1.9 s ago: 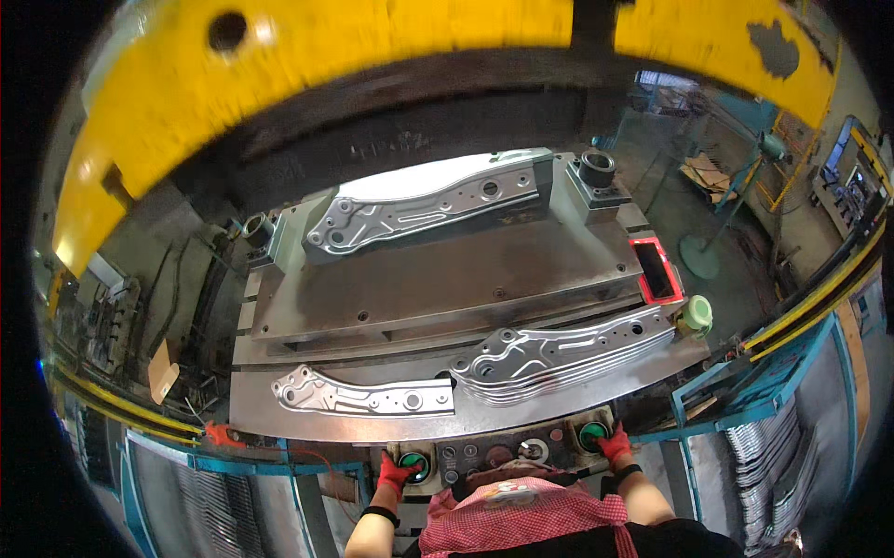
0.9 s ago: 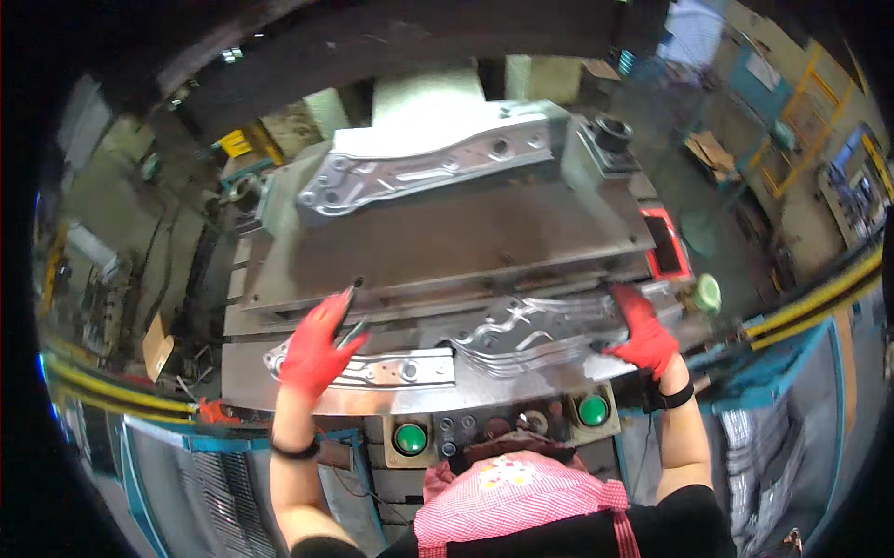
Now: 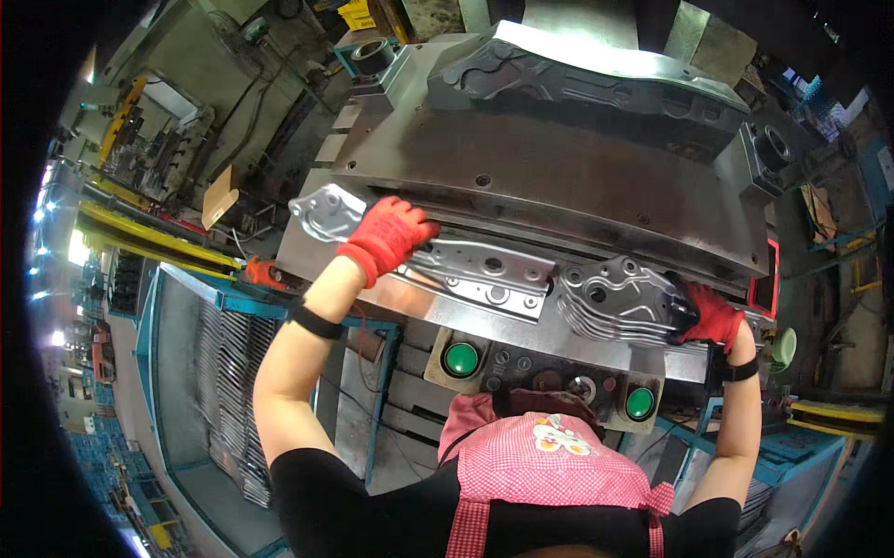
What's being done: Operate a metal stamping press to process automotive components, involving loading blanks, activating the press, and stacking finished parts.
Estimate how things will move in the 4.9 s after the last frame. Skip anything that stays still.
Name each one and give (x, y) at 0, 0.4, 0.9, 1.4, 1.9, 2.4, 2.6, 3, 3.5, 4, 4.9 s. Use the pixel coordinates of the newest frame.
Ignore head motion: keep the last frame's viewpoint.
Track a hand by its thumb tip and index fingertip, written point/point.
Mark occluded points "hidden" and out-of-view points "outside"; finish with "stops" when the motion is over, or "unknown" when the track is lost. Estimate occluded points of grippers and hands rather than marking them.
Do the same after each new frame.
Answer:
stamped steel bracket: (423, 247) (441, 270) (435, 277) (444, 271) (444, 271) (444, 271) (444, 271) (444, 271) (444, 271) (444, 271) hidden
stamped steel bracket: (662, 300) (677, 281) (588, 96) (592, 89) (592, 89) (592, 89) (592, 89) (592, 89) (592, 89) (578, 131) (444, 276)
left hand: (413, 241)/(433, 228) (438, 276)/(448, 244) (419, 286)/(408, 252) (448, 355)/(426, 343) (461, 356)/(426, 324) (459, 353)/(427, 325) (467, 352)/(436, 324) (450, 359)/(416, 327) (570, 134)/(580, 82) (540, 124)/(571, 100) (473, 319)/(491, 276)
right hand: (680, 346)/(682, 273) (685, 332)/(703, 257) (580, 87)/(552, 55) (688, 256)/(734, 208) (628, 401)/(657, 394) (627, 400)/(655, 395) (630, 403)/(659, 398) (626, 392)/(652, 385) (669, 354)/(685, 289) (680, 365)/(697, 305) (685, 354)/(698, 293)

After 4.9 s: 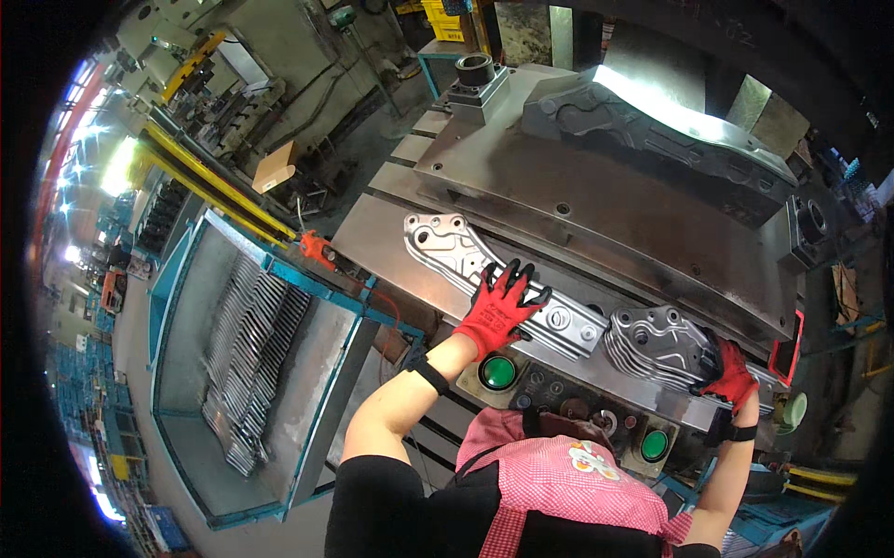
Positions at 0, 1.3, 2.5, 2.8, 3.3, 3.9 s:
stamped steel bracket: (503, 290) (485, 256) stops
stamped steel bracket: (694, 353) (660, 150) (639, 144) stops
left hand: (519, 337)/(547, 299) (495, 318)/(479, 271) (493, 375)/(463, 333) (494, 376)/(466, 334) (492, 371)/(464, 331) (488, 312)/(500, 274)
right hand: (705, 403)/(726, 347) (662, 156)/(659, 111) (639, 447)/(662, 445) (637, 447)/(665, 448) (638, 445)/(663, 446) (723, 404)/(764, 371)

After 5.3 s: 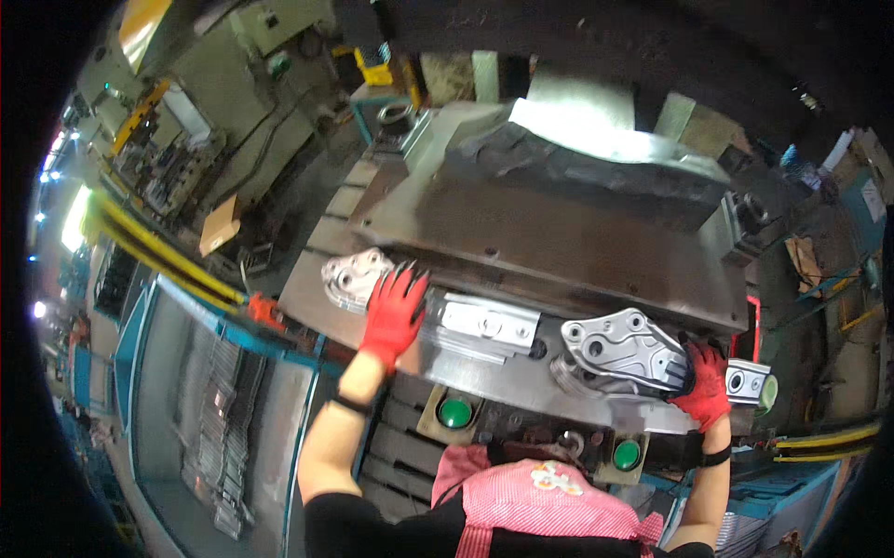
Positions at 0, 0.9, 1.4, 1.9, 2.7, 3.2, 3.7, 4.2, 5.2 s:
stamped steel bracket: (666, 363) (584, 170) (595, 175) (595, 175) (595, 175) (595, 175) (595, 175) (584, 173) (427, 306)
stamped steel bracket: hidden (633, 369) (633, 369) (633, 369) (633, 369) (633, 369) (633, 369) (641, 380) (635, 225)
left hand: (424, 309)/(426, 274) (410, 389)/(397, 365) (449, 397)/(423, 383) (453, 419)/(416, 393) (449, 416)/(418, 385) (451, 415)/(418, 383) (464, 316)/(468, 273) (577, 167)/(593, 152) (425, 322)/(420, 287)
right hand: (668, 403)/(689, 340) (613, 201)/(612, 150) (682, 279)/(716, 243) (631, 458)/(649, 456) (614, 455)/(644, 449) (615, 449)/(643, 443) (675, 408)/(711, 367) (651, 414)/(657, 356) (643, 265)/(656, 201)

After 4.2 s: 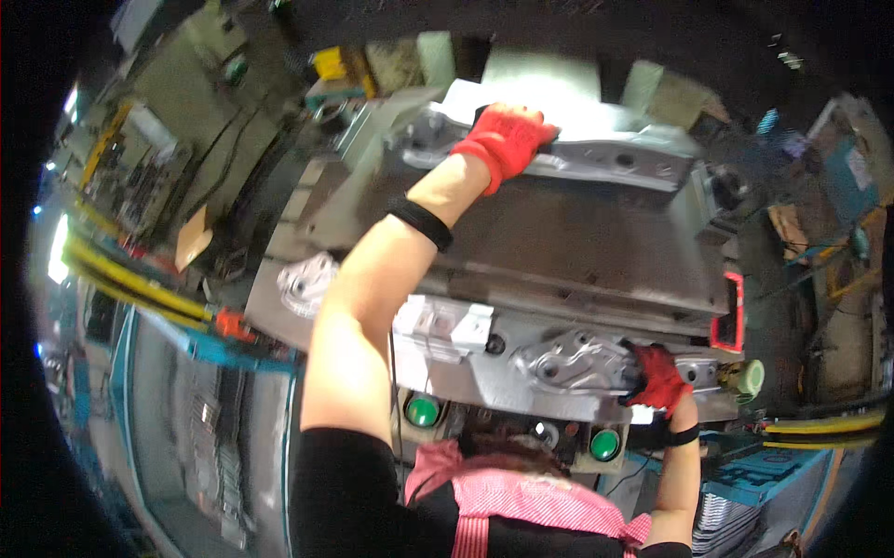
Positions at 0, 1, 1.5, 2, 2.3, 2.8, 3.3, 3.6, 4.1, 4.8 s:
stamped steel bracket: (538, 153) (382, 304) (390, 300) (390, 300) (390, 300) (390, 300) (390, 300) (390, 300) (390, 300) hidden
stamped steel bracket: (619, 367) (600, 207) (541, 154) (538, 149) (538, 149) (538, 149) (538, 149) (538, 149) (532, 147) (381, 287)
left hand: (529, 147)/(547, 130) (380, 321)/(371, 287) (358, 387)/(340, 362) (433, 402)/(396, 381) (427, 408)/(390, 378) (428, 407)/(392, 375) (430, 403)/(398, 373) (410, 411)/(409, 386) (531, 151)/(549, 111) (364, 285)/(384, 270)
right hand: (627, 405)/(632, 344) (607, 252)/(618, 181) (537, 175)/(527, 114) (691, 417)/(728, 421) (597, 445)/(624, 433) (596, 444)/(626, 437) (598, 443)/(624, 435) (650, 438)/(691, 434) (623, 402)/(627, 343) (633, 403)/(637, 344)

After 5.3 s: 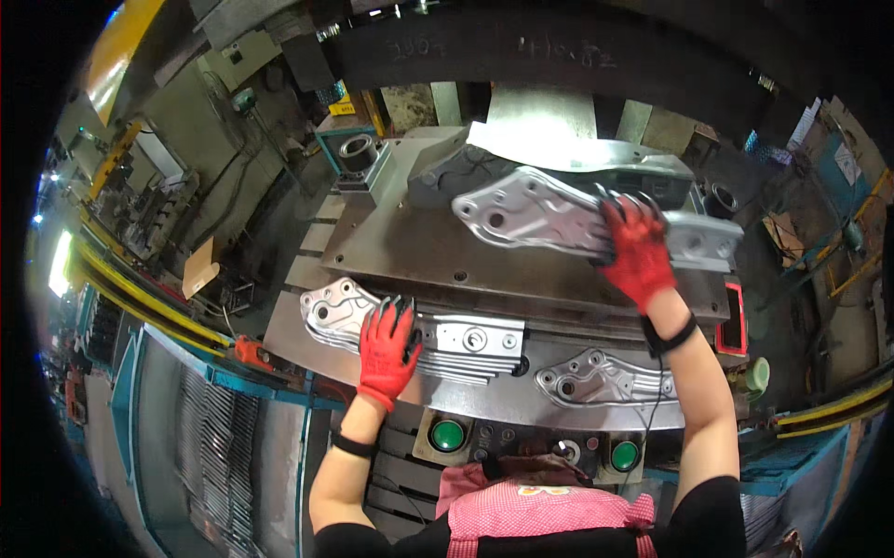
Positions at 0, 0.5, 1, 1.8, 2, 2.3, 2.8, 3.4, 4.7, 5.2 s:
stamped steel bracket: (596, 226) (552, 186) (556, 195) (556, 195) (556, 195) (556, 195) (556, 195) (554, 186) (417, 322) (417, 322)
stamped steel bracket: (633, 382) (633, 382) (633, 382) (633, 382) (633, 382) (633, 382) (633, 382) (630, 384) (550, 183) (547, 187)
left hand: (418, 344)/(409, 309) (393, 427)/(370, 405) (453, 434)/(416, 410) unknown
right hand: (602, 260)/(606, 201) (564, 189)/(546, 153) (702, 422)/(736, 426) (613, 462)/(643, 454) (613, 461)/(644, 453) (610, 458)/(641, 450) (653, 414)/(687, 366) (636, 418)/(637, 363) (547, 190)/(527, 153) (569, 245)/(579, 183)

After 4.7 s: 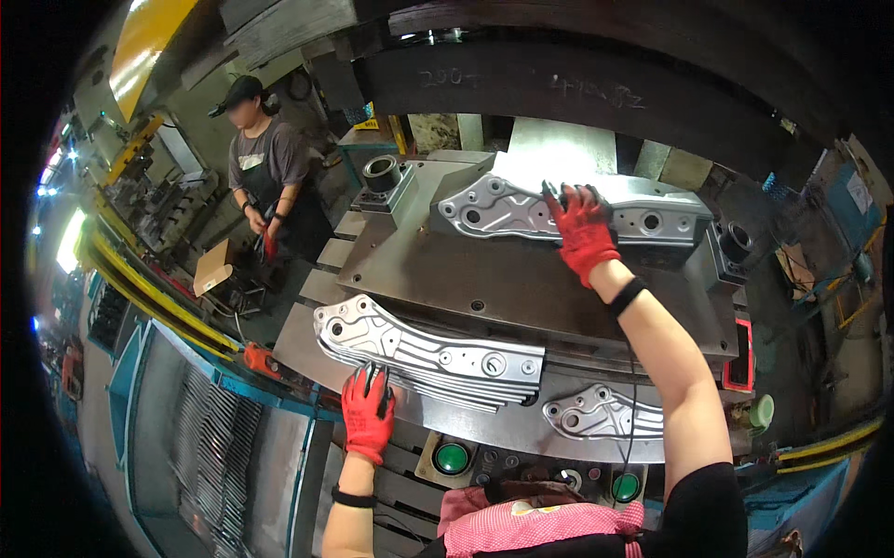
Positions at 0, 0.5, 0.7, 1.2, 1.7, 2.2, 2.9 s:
left hand: (390, 399)/(382, 373) (435, 456)/(413, 434) (453, 455)/(420, 438) (449, 458)/(413, 429) (451, 453)/(418, 423) (444, 450)/(413, 423) (553, 252)/(571, 214)
right hand: (565, 224)/(547, 186) (584, 279)/(597, 219) (684, 397)/(731, 378) (612, 490)/(641, 481) (618, 490)/(647, 483) (614, 483)/(637, 472) (633, 448)/(643, 397)

